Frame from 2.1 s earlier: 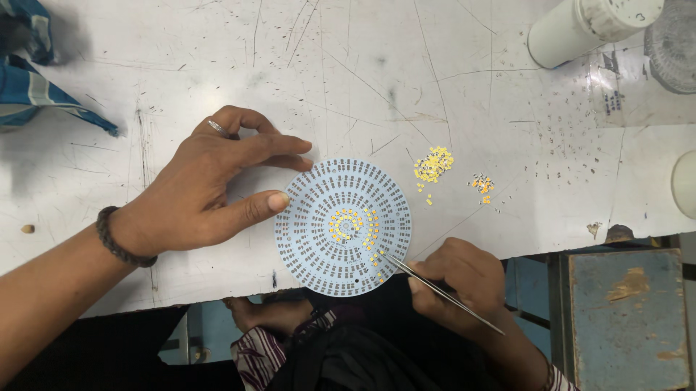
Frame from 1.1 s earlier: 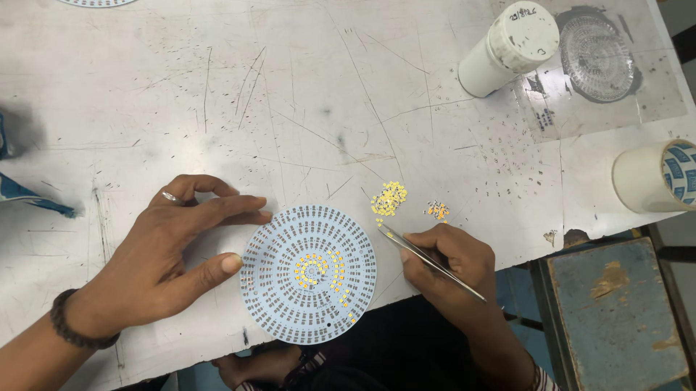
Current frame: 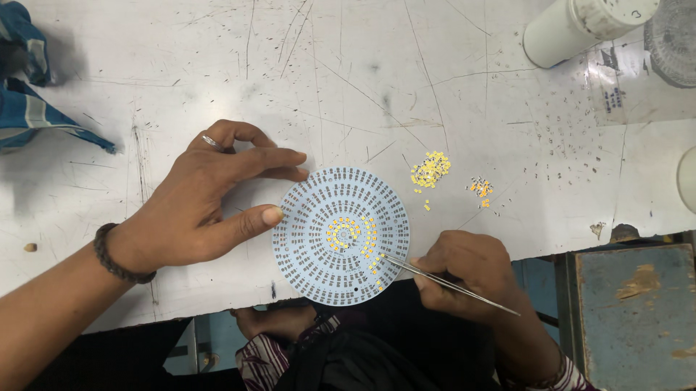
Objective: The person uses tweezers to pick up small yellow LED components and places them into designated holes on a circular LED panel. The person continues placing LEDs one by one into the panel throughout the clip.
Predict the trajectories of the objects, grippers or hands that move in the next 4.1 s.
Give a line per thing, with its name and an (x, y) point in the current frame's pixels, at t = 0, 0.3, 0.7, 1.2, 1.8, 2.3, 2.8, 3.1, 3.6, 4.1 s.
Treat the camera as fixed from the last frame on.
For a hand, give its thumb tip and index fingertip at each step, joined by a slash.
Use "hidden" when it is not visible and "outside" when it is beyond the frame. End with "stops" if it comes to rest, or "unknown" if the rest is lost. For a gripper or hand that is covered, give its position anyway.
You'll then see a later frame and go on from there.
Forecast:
metal tweezers: (450, 286) (446, 284) (488, 242) (484, 243) (489, 241) (489, 255) (455, 276) (455, 279) (490, 249) (482, 250)
small yellow LED chip: hidden hidden (426, 203) (426, 203) (431, 199) (409, 225) (387, 251) (387, 254) hidden hidden
right hand: (416, 275)/(425, 267) (411, 275)/(419, 266) (459, 228)/(462, 215) (455, 229)/(461, 217) (461, 224)/(465, 213) (451, 250)/(446, 237) (422, 271)/(426, 257) (422, 271)/(430, 259) (459, 240)/(463, 227) (455, 242)/(461, 225)

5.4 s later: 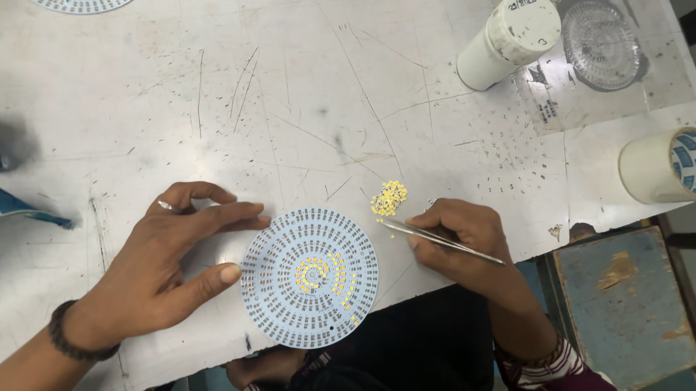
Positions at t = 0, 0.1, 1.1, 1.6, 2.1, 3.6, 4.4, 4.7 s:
metal tweezers: (443, 241) (441, 242) (421, 268) (446, 238) (444, 241) (417, 262) (456, 249) (456, 248)
small yellow LED chip: (378, 220) (380, 221) (356, 270) hidden hidden hidden hidden hidden
small yellow LED chip: hidden hidden hidden (382, 222) (380, 227) (352, 266) hidden hidden
right hand: (414, 239)/(413, 225) (413, 240)/(413, 226) (393, 278)/(389, 267) (418, 239)/(419, 226) (415, 242)/(415, 230) (389, 272)/(391, 260) (429, 249)/(431, 236) (428, 246)/(430, 235)

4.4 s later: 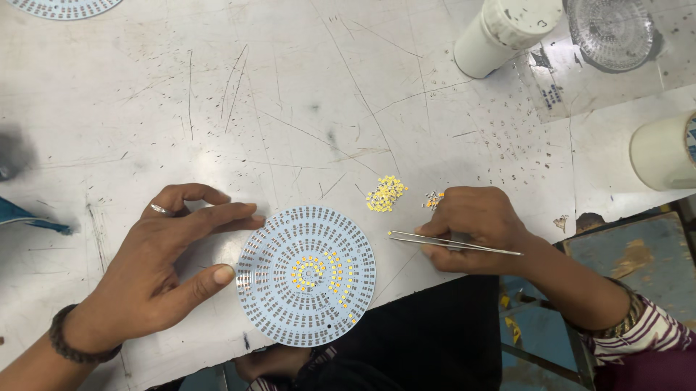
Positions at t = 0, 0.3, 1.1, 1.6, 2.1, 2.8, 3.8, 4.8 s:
metal tweezers: (456, 244) (455, 243) (408, 240) (404, 244) (435, 226) (583, 145) (564, 149) (491, 163)
small yellow LED chip: (389, 234) (390, 231) (343, 251) (342, 258) hidden hidden hidden hidden
left hand: (239, 276)/(250, 210) (240, 275)/(251, 210) (235, 278)/(246, 212) (235, 277)/(247, 213) (226, 281)/(240, 214) (311, 250)/(312, 201) (274, 252)/(259, 202) (250, 282)/(231, 212)
right hand: (428, 244)/(430, 232) (427, 242)/(429, 230) (382, 251)/(381, 243) (377, 257)/(376, 246) (400, 233)/(401, 222) (588, 123)/(564, 137) (560, 136)/(545, 147) (473, 155)/(461, 153)

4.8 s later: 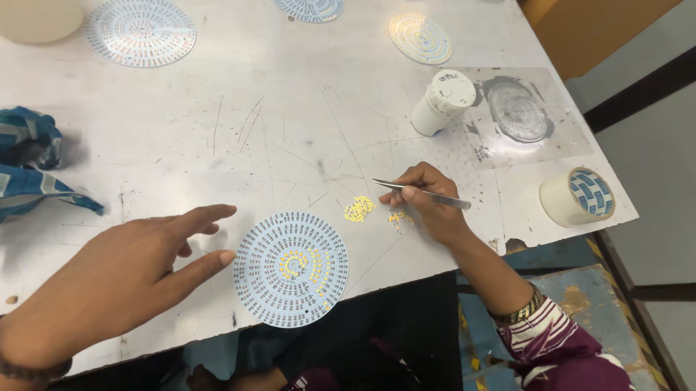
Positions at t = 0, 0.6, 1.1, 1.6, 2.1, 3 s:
metal tweezers: (423, 194) (416, 213) (425, 194) (456, 193) (435, 210) hidden
left hand: (232, 258)/(225, 211) (231, 256)/(220, 211) (238, 250)/(235, 205) (231, 247)/(229, 203) (200, 238)/(215, 198) (115, 227)/(135, 192)
right hand: (409, 188)/(402, 187) (400, 209)/(397, 202) (413, 181)/(405, 184) (448, 179)/(441, 181) (421, 200)/(419, 199) unknown

